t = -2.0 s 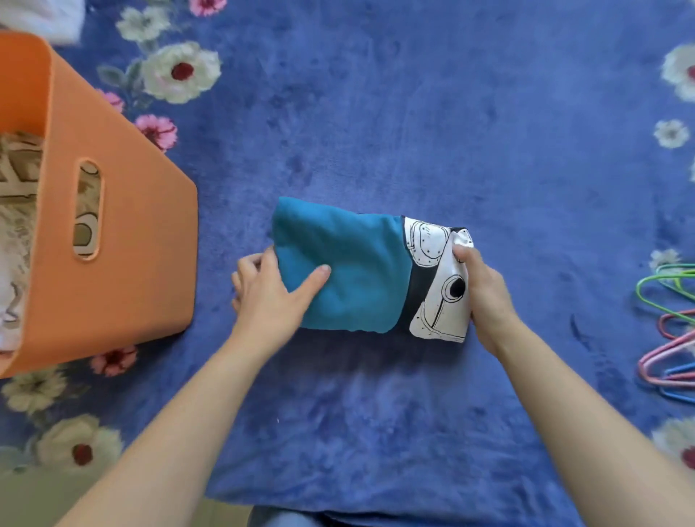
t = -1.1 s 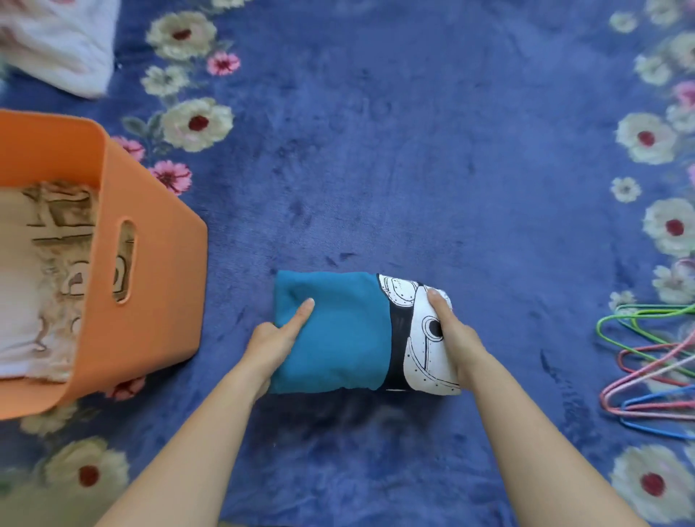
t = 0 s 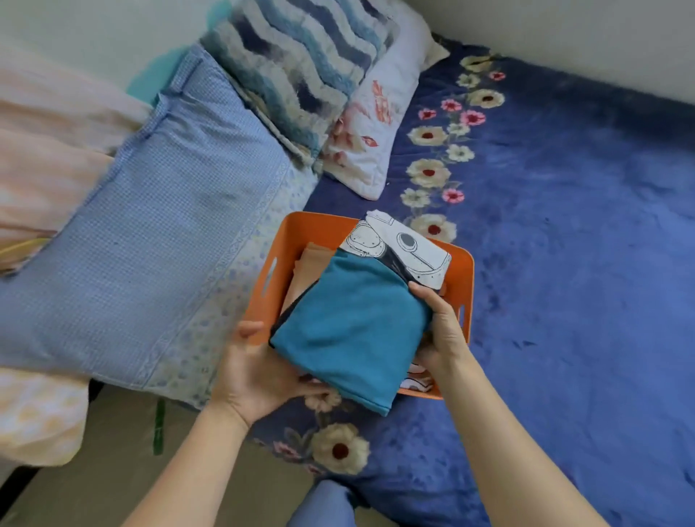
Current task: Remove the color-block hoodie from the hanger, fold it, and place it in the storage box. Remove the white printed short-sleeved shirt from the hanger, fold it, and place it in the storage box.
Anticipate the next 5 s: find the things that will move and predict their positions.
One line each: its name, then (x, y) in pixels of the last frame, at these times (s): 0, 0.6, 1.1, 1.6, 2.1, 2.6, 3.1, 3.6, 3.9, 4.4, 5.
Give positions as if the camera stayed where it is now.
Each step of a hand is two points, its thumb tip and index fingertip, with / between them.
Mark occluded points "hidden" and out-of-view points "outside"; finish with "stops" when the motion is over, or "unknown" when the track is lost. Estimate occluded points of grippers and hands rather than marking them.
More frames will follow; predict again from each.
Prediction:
teal, black and white color-block hoodie: (364, 310) (321, 299) (320, 296) (317, 302) (321, 292) stops
left hand: (288, 315)/(323, 303) (290, 296)/(298, 279) (308, 336)/(293, 279) (320, 355)/(308, 286) (353, 337)/(348, 314) outside unknown
right hand: (402, 288)/(396, 284) (336, 282)/(332, 284) (331, 266)/(345, 238) (318, 275)/(319, 244) (399, 320)/(401, 292) outside unknown

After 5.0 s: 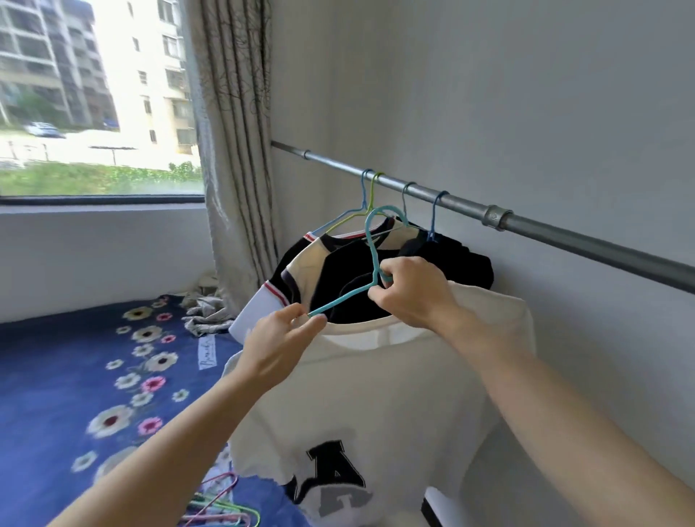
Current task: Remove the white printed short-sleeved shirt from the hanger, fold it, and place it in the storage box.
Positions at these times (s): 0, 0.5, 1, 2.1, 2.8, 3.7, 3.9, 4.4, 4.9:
white printed short-sleeved shirt: (375, 418) (169, 434) outside outside outside outside outside outside outside
teal clothes hanger: (376, 283) outside outside outside outside outside stops
left hand: (321, 316)/(309, 334) outside outside outside outside outside outside outside outside
right hand: (368, 285)/(392, 293) outside outside outside (88, 472)/(112, 467) outside outside outside outside

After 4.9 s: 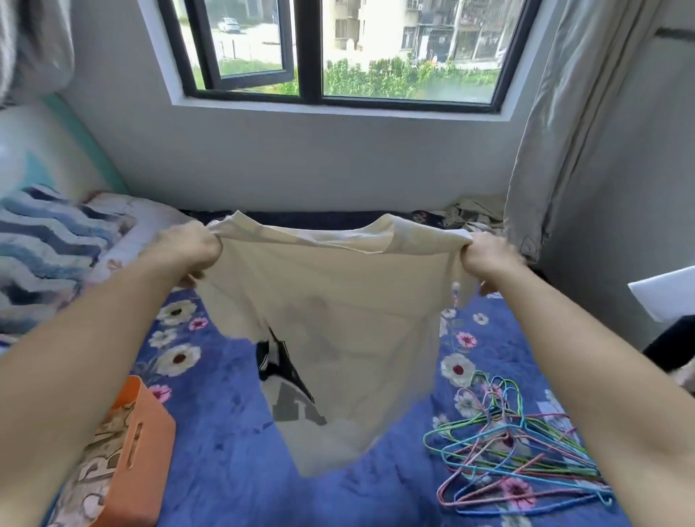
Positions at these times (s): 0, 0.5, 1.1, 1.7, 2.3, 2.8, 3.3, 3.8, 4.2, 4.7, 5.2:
white printed short-sleeved shirt: (337, 331) (340, 276) (318, 428) (314, 434) (316, 435) (322, 434) (325, 444) (325, 444) (323, 424) (322, 420) (318, 419)
left hand: (204, 237)/(200, 254) (230, 276)/(228, 254) outside/(212, 511) outside outside outside (254, 510)/(238, 483) (284, 363)/(277, 351) (258, 330)/(263, 337) (280, 332)/(270, 319) (290, 360)/(281, 347)
right hand: (472, 248)/(468, 258) (444, 252)/(440, 243) (413, 492)/(410, 471) (403, 463)/(403, 475) (474, 500)/(474, 499) outside (380, 482)/(394, 477) (372, 364)/(379, 352) (390, 340)/(386, 342) (381, 335)/(390, 327) (377, 356)/(389, 343)

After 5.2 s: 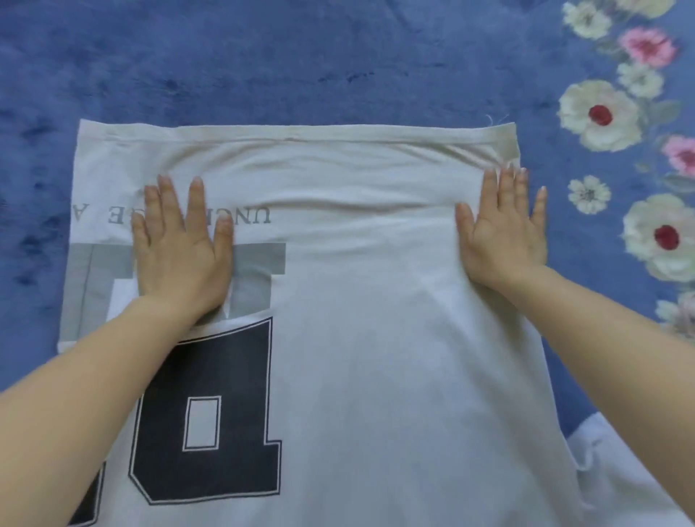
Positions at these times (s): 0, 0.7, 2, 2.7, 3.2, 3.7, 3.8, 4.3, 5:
white printed short-sleeved shirt: (315, 353) (311, 421) (306, 478) (331, 469) (284, 506) (292, 509) (311, 472) (305, 485) (305, 505)
left hand: (225, 218)/(195, 181) outside/(493, 499) outside outside outside outside outside outside outside
right hand: (465, 203)/(496, 166) (688, 507)/(693, 443) outside/(489, 491) outside outside outside outside outside outside

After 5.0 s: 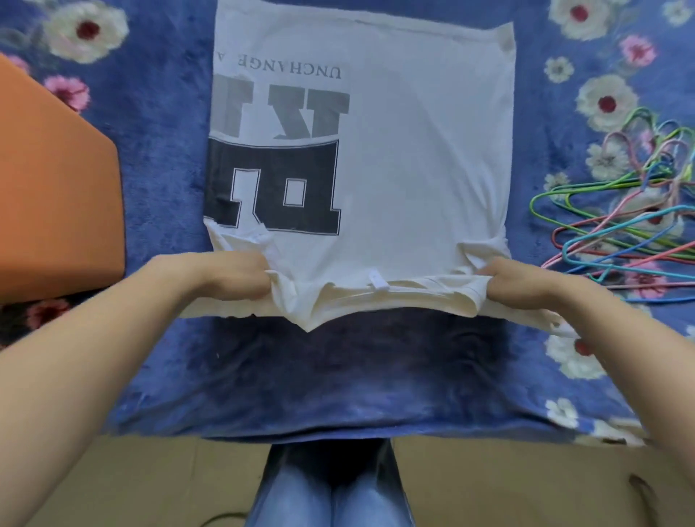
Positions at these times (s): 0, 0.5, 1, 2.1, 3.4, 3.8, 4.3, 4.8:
white printed short-sleeved shirt: (358, 196) (369, 237) (368, 213) (370, 196) (348, 253) (352, 255) (356, 247) (341, 244)
left hand: (259, 290)/(263, 302) (248, 256)/(255, 270) (261, 142)/(247, 122) (250, 246)/(221, 262) (224, 242)/(185, 212) (261, 191)/(241, 155) (307, 136)/(294, 130) (384, 222)/(366, 192)
right hand: (484, 289)/(467, 289) (518, 277)/(506, 277) (488, 143)/(502, 126) (489, 262)/(489, 262) (494, 244)/(505, 219) (463, 184)/(471, 160) (446, 154)/(444, 155) (473, 191)/(474, 163)

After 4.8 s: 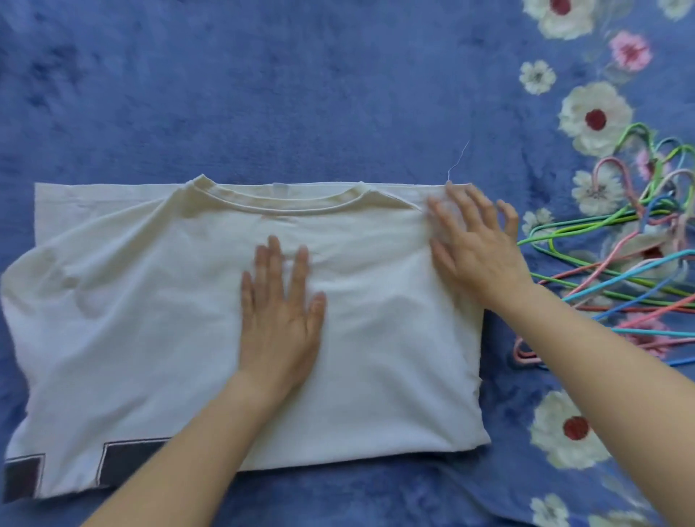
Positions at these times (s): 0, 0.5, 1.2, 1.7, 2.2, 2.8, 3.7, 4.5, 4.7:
white printed short-sleeved shirt: (261, 326) (251, 331) (81, 381) (144, 337) (151, 327) (151, 327) (136, 350) (156, 306) (153, 302)
left hand: (318, 292)/(296, 249) (472, 413)/(412, 340) (40, 510)/(54, 438) (13, 445)/(43, 438) (80, 316)/(28, 273) (111, 378)/(87, 321) (34, 430)/outside (16, 296)/(36, 310) (34, 297)/(29, 301)
right hand: (435, 240)/(436, 201) (442, 252)/(460, 217) (51, 189)/(84, 147) (194, 346)/(209, 307) (204, 374)/(224, 318) (199, 307)/(220, 257) (256, 414)/(257, 430) (255, 273)/(273, 303) (245, 251)/(258, 285)

